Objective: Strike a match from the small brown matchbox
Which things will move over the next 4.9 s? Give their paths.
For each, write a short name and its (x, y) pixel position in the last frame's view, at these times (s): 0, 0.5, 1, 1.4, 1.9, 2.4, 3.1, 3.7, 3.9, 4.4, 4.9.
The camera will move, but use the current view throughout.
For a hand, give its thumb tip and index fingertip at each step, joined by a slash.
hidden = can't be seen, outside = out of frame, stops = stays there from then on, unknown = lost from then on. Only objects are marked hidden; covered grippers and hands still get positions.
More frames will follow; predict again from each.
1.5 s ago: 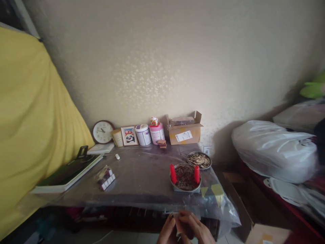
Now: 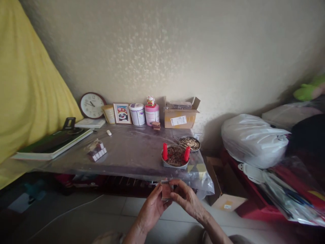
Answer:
small brown matchbox: (166, 191) (165, 198) (167, 202) (165, 203) (165, 208) (164, 209) (164, 205) (161, 199) (162, 198) (161, 200) (161, 196)
left hand: (161, 186)/(166, 179) (163, 191)/(170, 191) (164, 194)/(172, 188) (164, 196)/(173, 192) (166, 198)/(175, 194) (167, 197)/(176, 195) (163, 195)/(171, 189) (161, 190)/(166, 185) (161, 189)/(166, 185) (161, 189)/(164, 191) (162, 191)/(164, 191)
right hand: (171, 193)/(170, 185) (171, 194)/(167, 187) (173, 190)/(173, 194) (174, 192)/(172, 195) (174, 200)/(171, 203) (174, 202)/(171, 206) (176, 195)/(175, 198) (175, 189)/(173, 190) (173, 188)/(172, 192) (167, 194)/(169, 198) (162, 205)/(162, 209)

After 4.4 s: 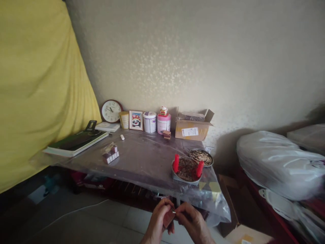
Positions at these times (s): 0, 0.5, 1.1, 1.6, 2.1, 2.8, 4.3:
small brown matchbox: (169, 218) (170, 213) (176, 206) (176, 206) (176, 201) (182, 201) (148, 200)
wooden matchstick: (175, 213) (179, 207) (183, 200) (182, 203) (182, 200) (191, 198) (215, 165)
left hand: (170, 204)/(173, 208) (171, 207)/(173, 208) (173, 206)/(176, 199) (176, 207)/(178, 198) (174, 201)/(176, 196) (178, 201)/(181, 198) (142, 202)/(146, 195)
right hand: (176, 211)/(177, 217) (170, 224)/(169, 229) (186, 203)/(186, 205) (187, 208)/(182, 207) (187, 202)/(183, 201) (199, 204)/(194, 201) (223, 168)/(218, 168)

